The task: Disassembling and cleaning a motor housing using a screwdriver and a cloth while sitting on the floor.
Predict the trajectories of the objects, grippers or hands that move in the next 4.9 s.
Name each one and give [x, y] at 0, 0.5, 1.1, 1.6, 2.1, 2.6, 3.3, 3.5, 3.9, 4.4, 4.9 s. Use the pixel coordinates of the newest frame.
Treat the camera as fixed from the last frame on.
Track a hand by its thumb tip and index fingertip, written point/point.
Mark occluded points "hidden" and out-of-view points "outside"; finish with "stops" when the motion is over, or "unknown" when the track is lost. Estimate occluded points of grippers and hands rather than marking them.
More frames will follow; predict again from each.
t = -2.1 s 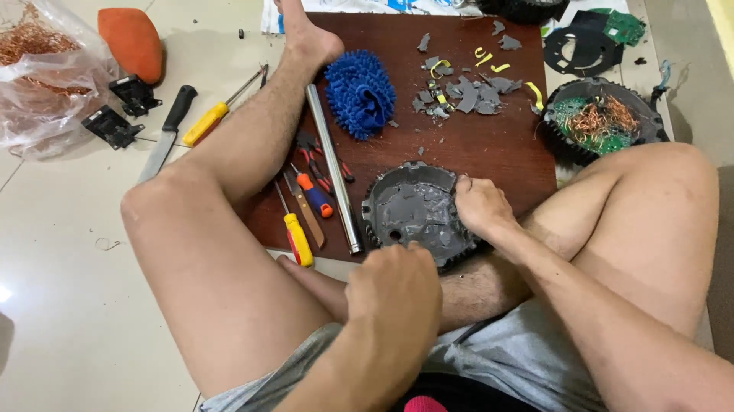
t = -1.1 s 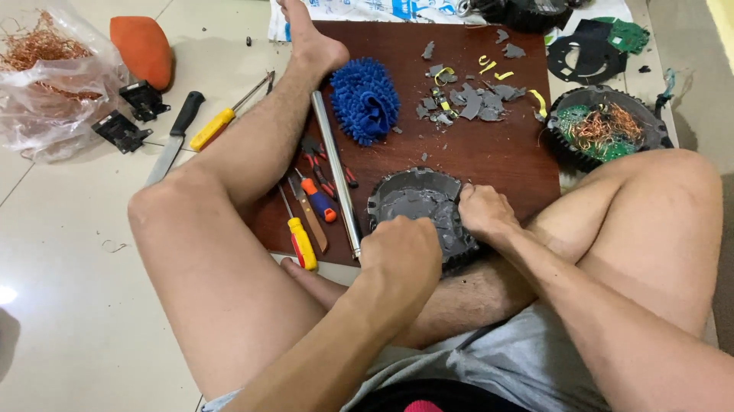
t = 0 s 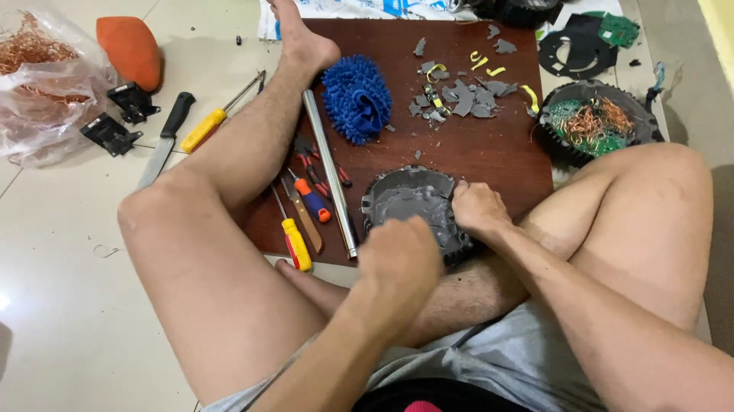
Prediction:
round dark grey motor housing: [419, 209] [419, 213] [425, 210] [421, 218] [430, 220] stops
thin-shafted screwdriver: hidden [419, 224] [397, 213] hidden hidden hidden hidden [370, 216] [377, 214] [375, 215] hidden
left hand: [410, 244]/[413, 255] [411, 252]/[414, 251] [384, 232]/[390, 237] [380, 258]/[385, 262] [379, 240]/[383, 245] [357, 255]/[358, 246] [360, 259]/[350, 249] [366, 221]/[364, 223] [363, 215]/[373, 218] [366, 217]/[366, 212] [360, 233]/[359, 232]
right hand: [462, 181]/[465, 199] [464, 181]/[468, 197] [450, 190]/[467, 173] [460, 188]/[459, 180] [467, 190]/[465, 179] [461, 197]/[460, 186] [458, 199]/[456, 188] [458, 196]/[457, 183] [457, 197]/[456, 185] [465, 196]/[463, 184] [463, 197]/[463, 186]

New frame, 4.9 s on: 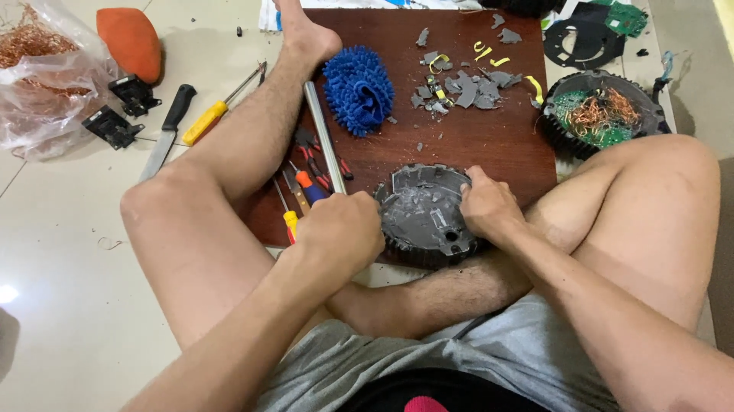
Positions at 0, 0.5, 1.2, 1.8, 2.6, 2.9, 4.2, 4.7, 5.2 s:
round dark grey motor housing: [428, 214] [427, 214] [452, 173] [458, 155] [451, 164] [450, 166] [455, 163] [468, 157] [461, 168]
thin-shafted screwdriver: hidden hidden [387, 210] [411, 232] hidden hidden hidden [416, 199] [409, 201]
left hand: [360, 225]/[358, 224] [369, 247]/[372, 235] [375, 223]/[378, 217] [390, 250]/[404, 247] [400, 243]/[406, 253] [391, 240]/[400, 249] [398, 239]/[399, 243] [395, 227]/[404, 226] [402, 227]/[404, 220]
right hand: [463, 189]/[463, 177] [462, 189]/[464, 178] [473, 163]/[505, 155] [498, 137]/[506, 117] [491, 147]/[494, 122] [491, 148]/[495, 128] [500, 150]/[508, 132] [511, 153]/[530, 143] [509, 166]/[522, 129]

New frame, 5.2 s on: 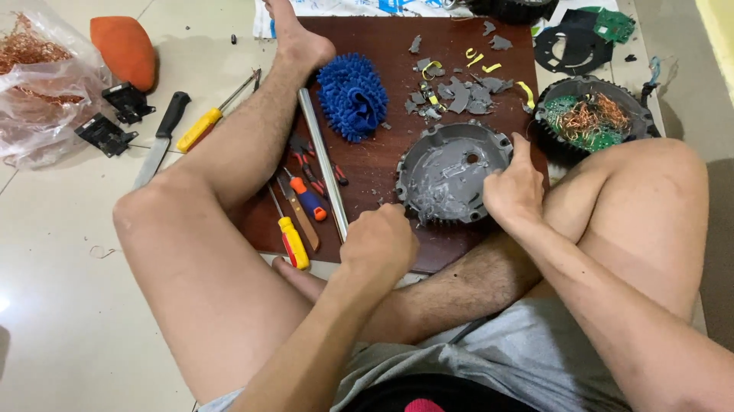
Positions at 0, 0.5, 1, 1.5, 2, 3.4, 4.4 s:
left hand: [397, 233]/[398, 225] [400, 230]/[405, 225] [404, 244]/[409, 248] [416, 226]/[412, 222] [418, 216]/[411, 216] [424, 197]/[418, 201] [416, 209]/[416, 210]
right hand: [501, 170]/[513, 134] [489, 177]/[492, 153] [492, 180]/[494, 153] [498, 177]/[508, 147] [497, 174]/[506, 151] [497, 181]/[502, 157] [492, 176]/[498, 155]

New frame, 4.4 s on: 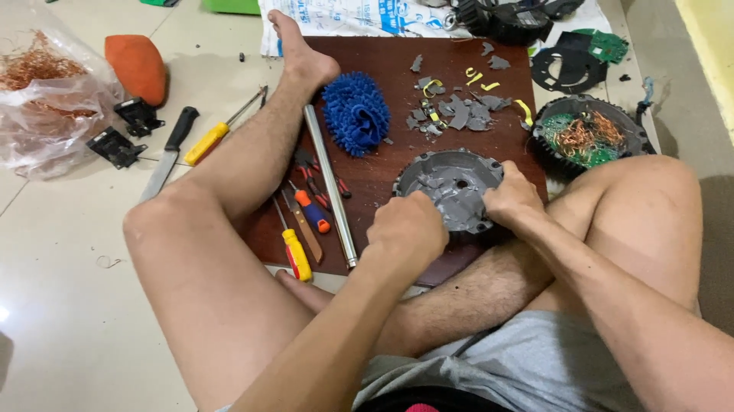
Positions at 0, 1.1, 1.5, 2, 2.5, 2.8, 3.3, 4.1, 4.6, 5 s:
round dark grey motor housing: [451, 193] [441, 202] [441, 203] [440, 204] [445, 202] [446, 203] [444, 206] [440, 194] [419, 190] [418, 191]
thin-shafted screwdriver: hidden [417, 219] [402, 214] [417, 221] hidden hidden hidden [441, 185] hidden hidden
left hand: [418, 222]/[418, 223] [408, 233]/[416, 240] [393, 232]/[398, 231] [411, 238]/[416, 235] [423, 233]/[420, 231] [418, 204]/[409, 208] [407, 219]/[403, 219] [424, 200]/[412, 206] [394, 233]/[394, 240] [399, 259]/[401, 261]
right hand: [491, 190]/[497, 170] [478, 194]/[486, 178] [479, 194]/[486, 178] [479, 196]/[486, 180] [476, 200]/[487, 183] [471, 206]/[479, 187] [475, 201]/[484, 185] [460, 182]/[486, 205] [461, 177]/[476, 179] [462, 176]/[477, 176]

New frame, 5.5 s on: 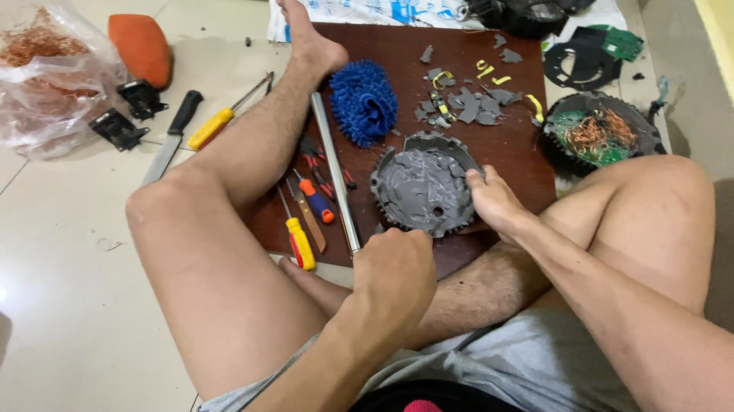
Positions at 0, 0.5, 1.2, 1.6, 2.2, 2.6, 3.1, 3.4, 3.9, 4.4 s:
round dark grey motor housing: [427, 184] [429, 182] [422, 189] [420, 193] [441, 183] [456, 176] [455, 176] [455, 175] [454, 174] [462, 169]
thin-shafted screwdriver: hidden [429, 226] [431, 240] [433, 248] [420, 243] [444, 238] [442, 243] [442, 240] [453, 237] [463, 234]
left hand: [406, 264]/[411, 266] [416, 249]/[418, 248] [400, 244]/[401, 250] [423, 267]/[428, 271] [414, 250]/[420, 244] [435, 251]/[443, 247] [423, 246]/[436, 250] [421, 247]/[434, 245] [442, 237]/[433, 237] [466, 274]/[462, 266]
right hand: [473, 170]/[484, 169] [472, 169]/[485, 168] [468, 170]/[481, 168] [464, 171]/[469, 171] [479, 203]/[478, 167] [495, 186]/[503, 151] [492, 170]/[502, 153] [490, 168]/[498, 154] [485, 163]/[509, 146] [503, 161]/[513, 150]

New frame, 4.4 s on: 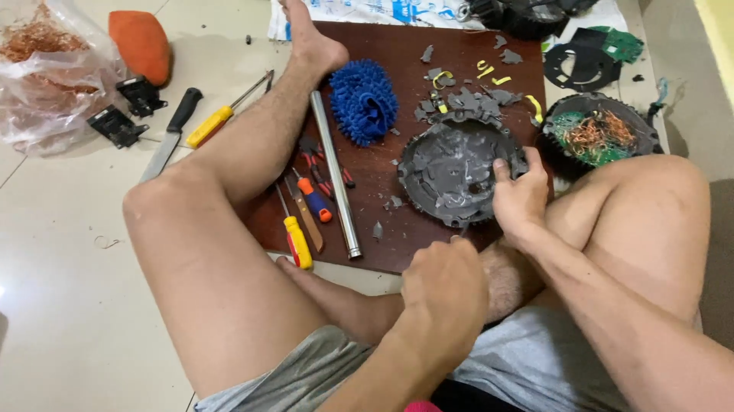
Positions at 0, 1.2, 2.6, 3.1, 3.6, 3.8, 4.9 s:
round dark grey motor housing: [461, 171] [461, 167] [474, 159] [458, 167] [458, 163] [472, 161] [453, 168]
thin-shafted screwdriver: [462, 235] [451, 230] [453, 217] [452, 218] [451, 220] [451, 221] [451, 228]
left hand: [464, 275]/[461, 267] [431, 256]/[434, 252] [445, 246]/[443, 222] [420, 225]/[412, 222] [451, 257]/[451, 264] [442, 260]/[440, 237] [451, 256]/[445, 255]
right hand: [502, 162]/[512, 152] [499, 160]/[514, 148] [513, 165]/[534, 158] [498, 163]/[513, 151] [500, 161]/[515, 151] [511, 163]/[530, 157] [487, 164]/[508, 155]

